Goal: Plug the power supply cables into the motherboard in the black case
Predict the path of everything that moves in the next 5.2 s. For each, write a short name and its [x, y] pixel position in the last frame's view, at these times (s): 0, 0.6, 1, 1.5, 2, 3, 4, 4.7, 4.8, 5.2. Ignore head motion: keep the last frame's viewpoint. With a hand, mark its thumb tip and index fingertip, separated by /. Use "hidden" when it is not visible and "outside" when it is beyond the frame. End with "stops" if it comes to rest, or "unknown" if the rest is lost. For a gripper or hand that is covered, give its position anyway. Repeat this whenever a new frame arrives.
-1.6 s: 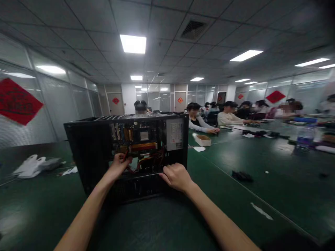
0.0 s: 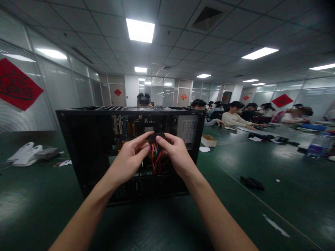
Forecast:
multicolored power cable bundle: [155, 152] [148, 160] [151, 161] [149, 164] [149, 165] [147, 162] stops
left hand: [155, 148]/[154, 132] [144, 151]/[149, 143] [141, 151]/[143, 147] [143, 156]/[146, 155] [143, 155]/[145, 155] stops
right hand: [156, 138]/[153, 139] [152, 153]/[143, 147] [163, 153]/[159, 151] [159, 160]/[157, 157] [158, 161]/[157, 158] [154, 152]/[151, 152] [152, 153]/[150, 153] [155, 153]/[152, 154] [155, 155]/[152, 155] [156, 151]/[154, 153]

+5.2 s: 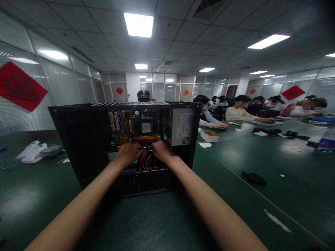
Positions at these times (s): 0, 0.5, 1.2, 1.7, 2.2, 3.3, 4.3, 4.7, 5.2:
black computer case: [130, 149] [132, 150] [139, 156] [131, 163] [134, 163] [140, 148] [143, 148] [143, 148] [137, 148]
multicolored power cable bundle: [146, 158] [150, 157] [150, 157] [133, 162] [112, 169] [154, 156] [146, 154] [145, 148] [154, 141]
left hand: [142, 149]/[143, 149] [128, 161]/[127, 172] [121, 144]/[119, 151] unknown
right hand: [154, 148]/[152, 150] [167, 171]/[170, 170] [127, 188]/[129, 185] [106, 197]/[102, 188] [116, 197]/[117, 188] [170, 165]/[176, 165] [141, 161]/[146, 148] [142, 154]/[139, 143] [149, 129]/[149, 119]

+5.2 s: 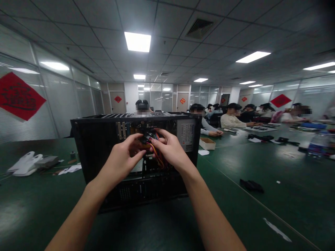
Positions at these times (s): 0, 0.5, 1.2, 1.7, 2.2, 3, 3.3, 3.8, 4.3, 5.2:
multicolored power cable bundle: [155, 151] [157, 156] [156, 155] [150, 160] [151, 167] stops
left hand: [146, 151]/[144, 137] [150, 153]/[154, 137] [149, 147]/[154, 139] [145, 152]/[150, 146] [147, 159]/[151, 160] [146, 159]/[149, 160] [145, 159]/[148, 160] stops
right hand: [151, 140]/[150, 130] [152, 142]/[149, 136] [153, 140]/[152, 133] [156, 152]/[147, 144] [159, 159]/[158, 158] [157, 161]/[157, 161] [157, 162]/[157, 161] [157, 164]/[158, 162] [157, 164]/[157, 163] [156, 158]/[153, 157]

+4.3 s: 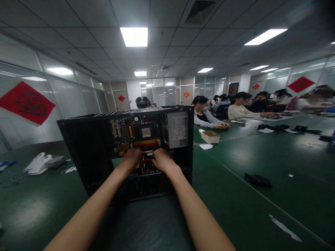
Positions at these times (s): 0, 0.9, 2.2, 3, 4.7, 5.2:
right hand: [153, 160]/[154, 159] [153, 155]/[150, 154] [153, 153]/[151, 152] [154, 153]/[152, 154] [152, 159]/[152, 161] [173, 133]/[177, 129]

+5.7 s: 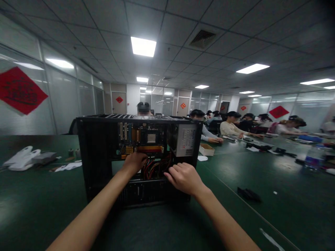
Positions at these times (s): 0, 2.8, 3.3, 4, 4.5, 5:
black computer case: [139, 160] hidden [131, 175] [132, 168] [133, 162] [145, 156]
multicolored power cable bundle: [151, 169] hidden hidden [138, 171] stops

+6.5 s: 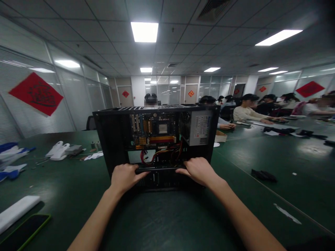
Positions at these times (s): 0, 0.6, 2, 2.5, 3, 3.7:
multicolored power cable bundle: [154, 155] [150, 158] [150, 154] [173, 146] [193, 129] [145, 136]
left hand: [148, 171]/[136, 174] [147, 171]/[136, 172] [146, 171]/[135, 172] [144, 167]/[137, 153] [163, 143]/[158, 125] [153, 143]/[157, 126]
right hand: [176, 169]/[189, 170] [152, 162]/[154, 156] [143, 164]/[146, 166] [148, 146]/[156, 150] [169, 140]/[174, 145] [156, 136]/[160, 148]

